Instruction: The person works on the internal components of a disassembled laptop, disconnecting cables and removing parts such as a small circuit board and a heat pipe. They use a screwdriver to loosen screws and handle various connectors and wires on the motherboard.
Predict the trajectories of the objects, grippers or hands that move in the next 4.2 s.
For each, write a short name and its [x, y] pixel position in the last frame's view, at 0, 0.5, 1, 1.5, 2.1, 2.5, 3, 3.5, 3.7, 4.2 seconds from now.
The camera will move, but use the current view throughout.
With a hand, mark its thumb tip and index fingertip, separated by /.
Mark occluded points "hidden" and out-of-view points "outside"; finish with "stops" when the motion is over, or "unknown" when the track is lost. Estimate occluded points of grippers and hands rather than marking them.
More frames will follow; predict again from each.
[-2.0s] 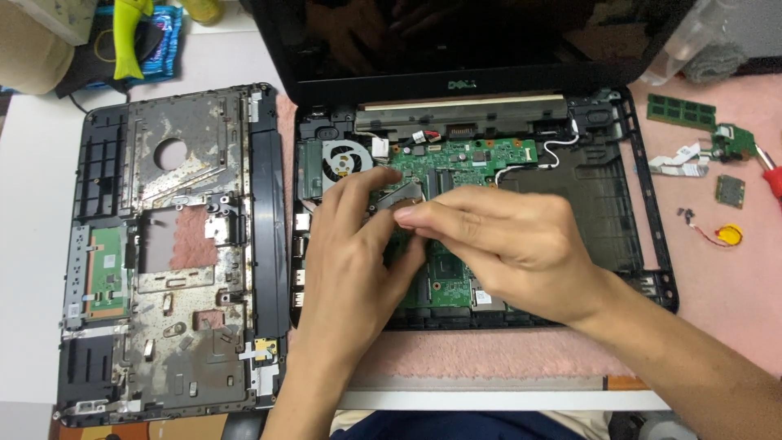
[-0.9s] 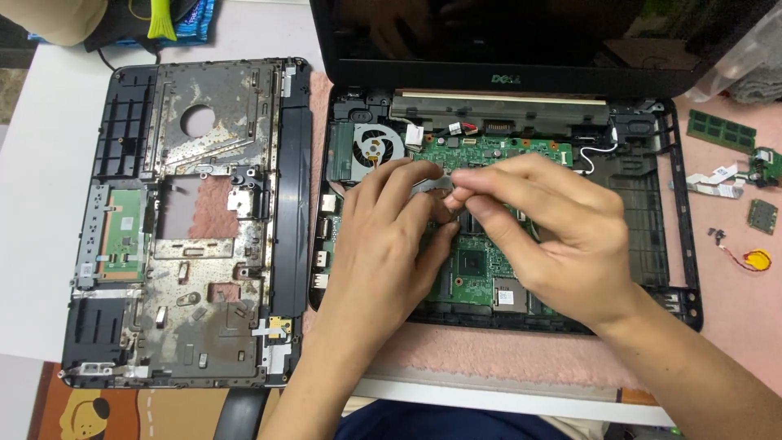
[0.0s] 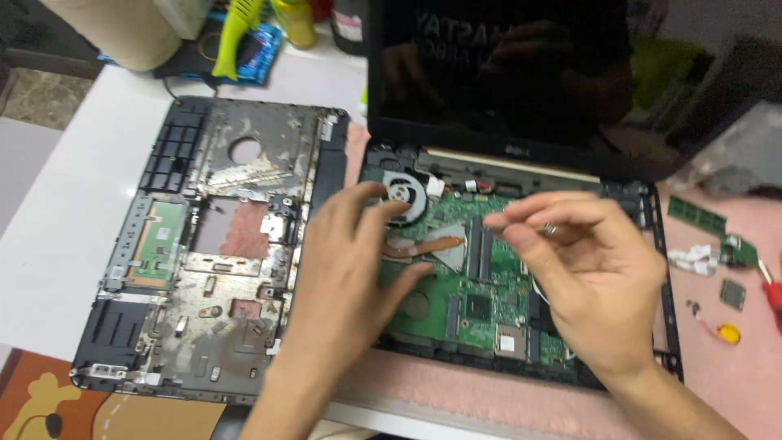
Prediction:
small silver precision screwdriver: [535, 231] [408, 198] [404, 203] [398, 202] [393, 211] [393, 215] hidden hidden hidden [372, 215]
left hand: [429, 266]/[404, 211] [370, 251]/[357, 213] [368, 239]/[365, 228] [370, 241]/[365, 231] [382, 246]/[377, 233] [373, 247]/[371, 229] [369, 237]/[366, 220] [379, 233]/[373, 232] [374, 232]/[368, 232] [369, 230]/[369, 227]
right hand: [507, 234]/[523, 226] [401, 210]/[408, 197] [393, 213]/[404, 198] [387, 210]/[398, 198] [388, 221]/[399, 215] [395, 224]/[392, 219] [401, 224]/[372, 187] [398, 214]/[381, 188] [396, 207]/[378, 176] [394, 211]/[374, 183]

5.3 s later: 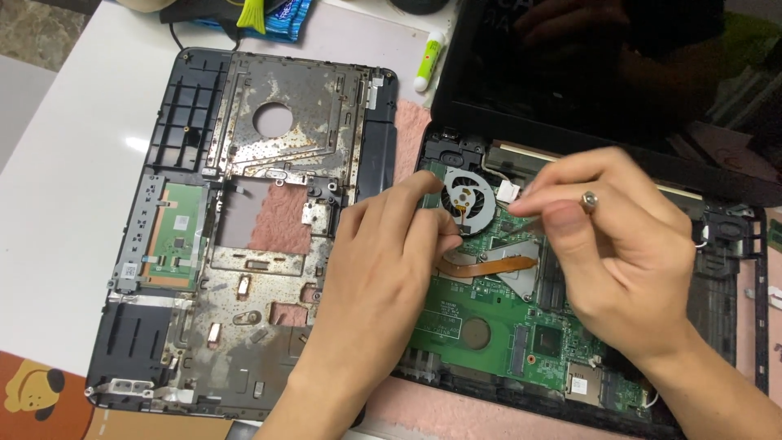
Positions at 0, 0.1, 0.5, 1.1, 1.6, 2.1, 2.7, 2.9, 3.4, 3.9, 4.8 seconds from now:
small silver precision screwdriver: [556, 214] [544, 215] [499, 225] [493, 227] [461, 233] [463, 229] [462, 230] [461, 228] [472, 232] [467, 235] hidden
left hand: [445, 234]/[440, 238] [446, 234]/[438, 236] [432, 227]/[420, 225] [432, 226]/[421, 226] [438, 229]/[424, 229] [445, 230]/[431, 232] [446, 229]/[431, 233] [449, 231]/[430, 232] [446, 227]/[427, 233] [451, 228]/[429, 230] [449, 227]/[431, 228]
right hand: [547, 202]/[513, 208] [519, 218]/[507, 220] [469, 236]/[476, 221] [459, 240]/[471, 225] [472, 237]/[469, 198] [474, 233]/[484, 200] [469, 239]/[479, 205] [467, 237]/[466, 209] [471, 234]/[468, 207] [483, 237]/[470, 209] [485, 274]/[518, 282]

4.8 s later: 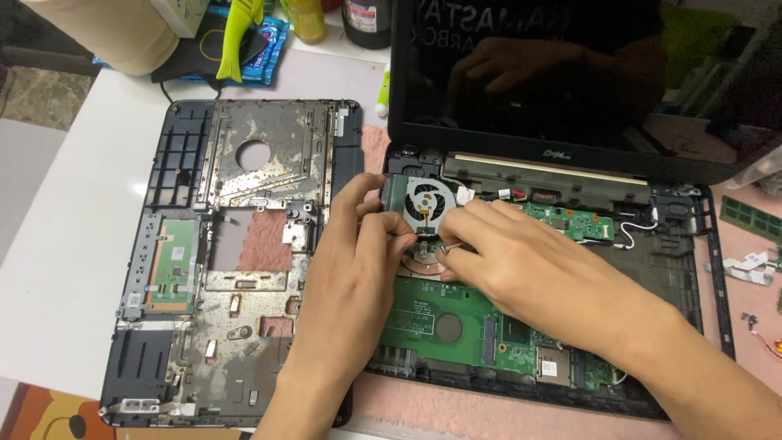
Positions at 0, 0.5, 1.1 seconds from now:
cooling fan with copper heat pipe assembly: [423, 226] [427, 233] [482, 267]
left hand: [404, 233]/[391, 235] [399, 234]/[397, 234] [426, 271]/[434, 266]
right hand: [447, 272]/[476, 276] [453, 284]/[456, 269] [549, 254]/[513, 225]

